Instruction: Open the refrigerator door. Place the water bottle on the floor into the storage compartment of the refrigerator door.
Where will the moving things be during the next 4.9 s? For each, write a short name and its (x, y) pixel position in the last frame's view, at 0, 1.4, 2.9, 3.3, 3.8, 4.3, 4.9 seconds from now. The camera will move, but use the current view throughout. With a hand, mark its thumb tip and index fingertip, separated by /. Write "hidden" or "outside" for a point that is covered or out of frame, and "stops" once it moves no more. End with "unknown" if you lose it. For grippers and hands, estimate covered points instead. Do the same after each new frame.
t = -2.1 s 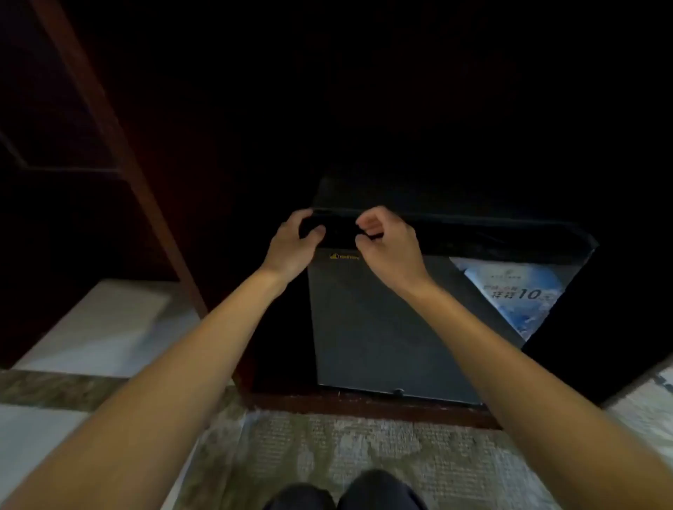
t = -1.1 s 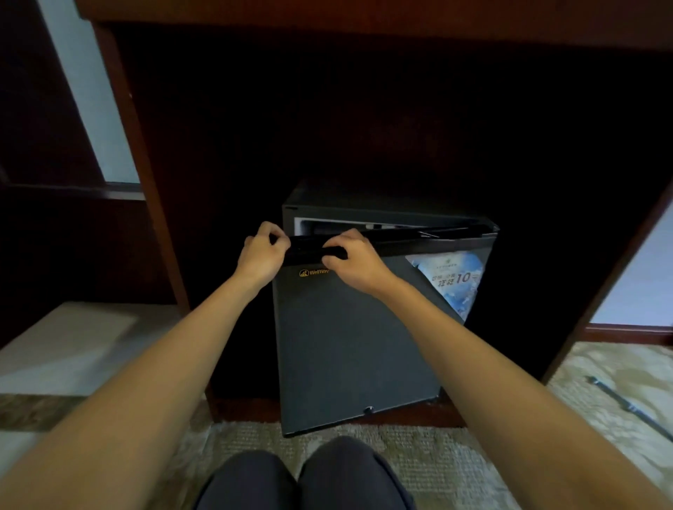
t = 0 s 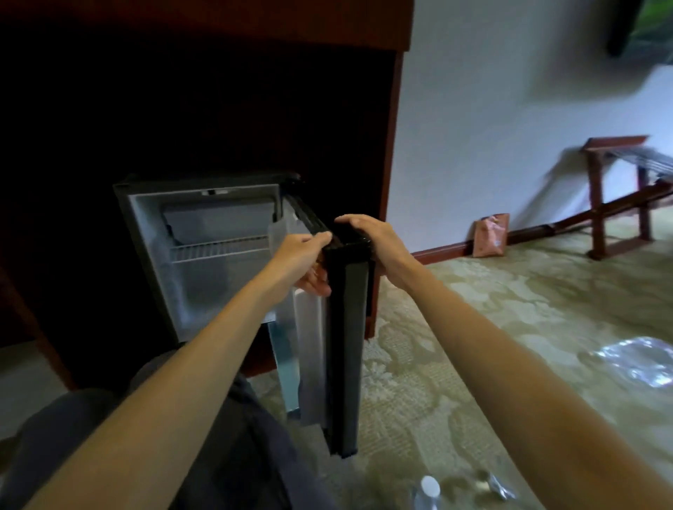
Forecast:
mini fridge door: (326, 321) (369, 243) stops
clear water bottle with white cap: hidden (429, 509) (336, 265) (351, 273) (343, 295) stops
left hand: (329, 232)/(333, 255) (398, 461)/(400, 455) (348, 272)/(336, 256) (351, 282)/(348, 260) (324, 290)/(334, 290) (325, 294)/(333, 296) (325, 295)/(334, 297)
right hand: (351, 222)/(333, 222) (418, 492)/(421, 475) (355, 301)/(352, 286) (344, 301)/(343, 288) (334, 316)/(340, 301) (336, 326)/(346, 309) (342, 316)/(348, 306)

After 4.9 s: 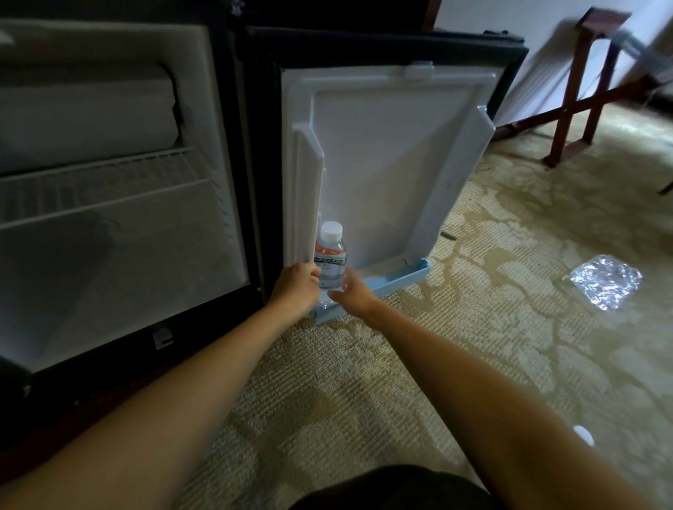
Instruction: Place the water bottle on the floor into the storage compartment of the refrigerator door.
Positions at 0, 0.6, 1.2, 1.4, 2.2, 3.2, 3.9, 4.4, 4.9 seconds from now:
clear water bottle with white cap: outside outside outside outside outside (388, 259) (369, 247) (353, 259) (352, 256)
left hand: (307, 276)/(319, 273) (436, 297)/(449, 302) outside outside outside (414, 273)/(390, 239) (353, 232)/(362, 221) (343, 245)/(352, 212) (342, 249)/(353, 213)
right hand: (331, 296)/(334, 275) (477, 340)/(471, 317) outside outside outside (429, 275)/(411, 256) (354, 275)/(365, 248) (343, 288)/(356, 255) (342, 283)/(361, 262)

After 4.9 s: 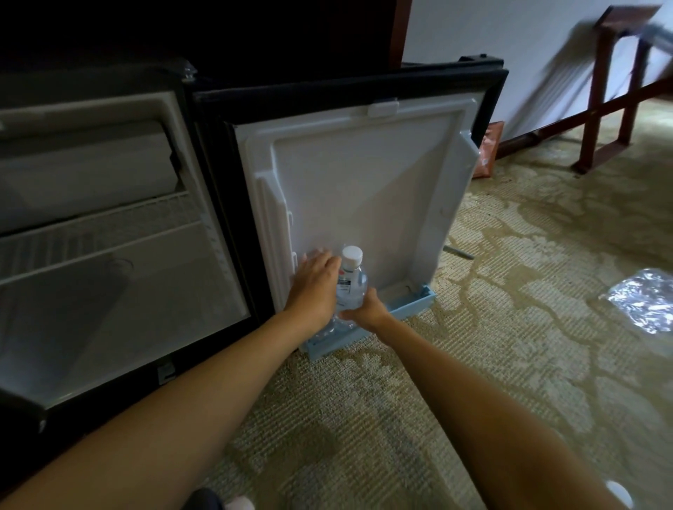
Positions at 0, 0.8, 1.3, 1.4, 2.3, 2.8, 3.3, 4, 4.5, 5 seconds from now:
clear water bottle with white cap: outside outside outside outside outside (530, 363) (424, 283) (387, 270) (379, 276) (384, 279)
left hand: (326, 285)/(337, 247) (601, 472)/(593, 411) outside outside outside (554, 382)/(533, 325) (448, 296)/(421, 264) (361, 262)/(367, 247) (358, 263)/(370, 232) (435, 298)/(442, 259)
right hand: (336, 317)/(359, 293) outside outside outside outside (604, 324)/(585, 295) (408, 332)/(412, 295) (370, 295)/(386, 267) (369, 307)/(380, 280) (473, 328)/(473, 303)

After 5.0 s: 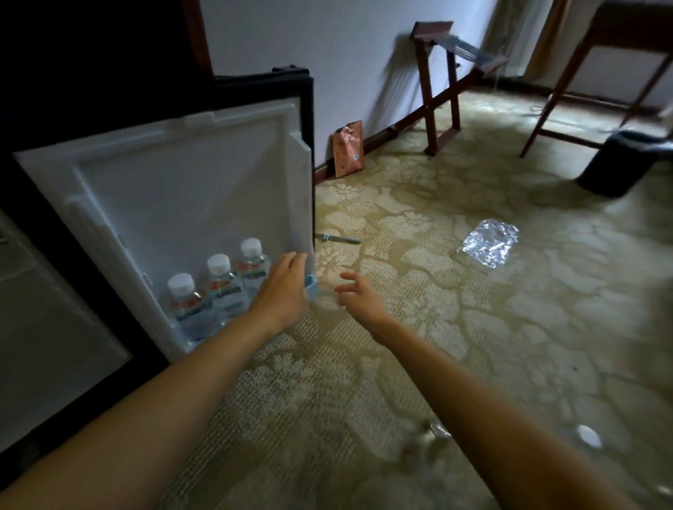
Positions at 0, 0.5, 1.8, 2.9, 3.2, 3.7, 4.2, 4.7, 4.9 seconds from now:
clear water bottle with white cap: (467, 420) (467, 420) (390, 325) (291, 248) (289, 254) (286, 260) (286, 265) (286, 265) hidden
left hand: (297, 281)/(299, 246) (464, 394)/(450, 349) (415, 346)/(388, 302) (281, 252)/(279, 220) (238, 260)/(253, 253) (234, 255)/(253, 227) (118, 311)/(150, 278) unknown
right hand: (342, 298)/(340, 278) (485, 400)/(481, 381) (386, 296)/(395, 288) (285, 283)/(293, 250) (278, 283)/(292, 253) (277, 286)/(296, 269) (200, 318)/(214, 295) outside unknown

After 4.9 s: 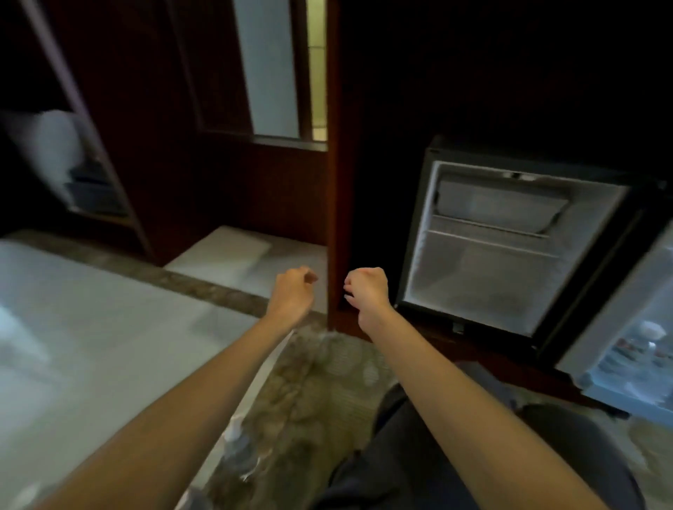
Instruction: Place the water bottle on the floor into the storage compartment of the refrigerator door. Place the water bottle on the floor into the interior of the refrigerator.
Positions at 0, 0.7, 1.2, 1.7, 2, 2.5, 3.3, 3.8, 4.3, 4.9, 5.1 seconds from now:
clear water bottle with white cap: (239, 449) (239, 449) (236, 450) (253, 383) (288, 315) (387, 242) (457, 204) (454, 190) (446, 192) stops
left hand: (301, 280)/(313, 274) (231, 438)/(232, 417) (242, 433)/(240, 418) (265, 359)/(266, 352) (298, 286)/(302, 278) (403, 214)/(413, 203) (427, 205)/(435, 196) (438, 215)/(443, 207) (435, 223)/(442, 203) (434, 227)/(438, 211) (422, 236)/(431, 226)
right hand: (351, 281)/(348, 276) (252, 419)/(245, 417) (266, 422)/(260, 419) (278, 393)/(273, 378) (293, 326)/(289, 301) (375, 262)/(376, 235) (442, 216)/(457, 196) (442, 203)/(447, 192) (441, 197)/(453, 181) (434, 211)/(453, 192) (439, 219)/(452, 210)

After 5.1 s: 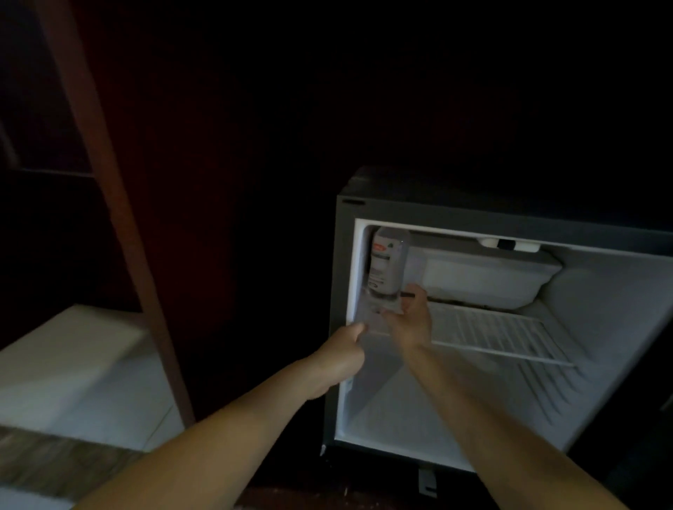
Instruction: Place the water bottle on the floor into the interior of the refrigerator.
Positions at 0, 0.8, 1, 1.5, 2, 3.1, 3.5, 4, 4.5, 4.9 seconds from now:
clear water bottle with white cap: hidden hidden hidden hidden hidden hidden (282, 497) (413, 334) (433, 276) (429, 268)
right hand: (381, 309)/(400, 289) outside unknown

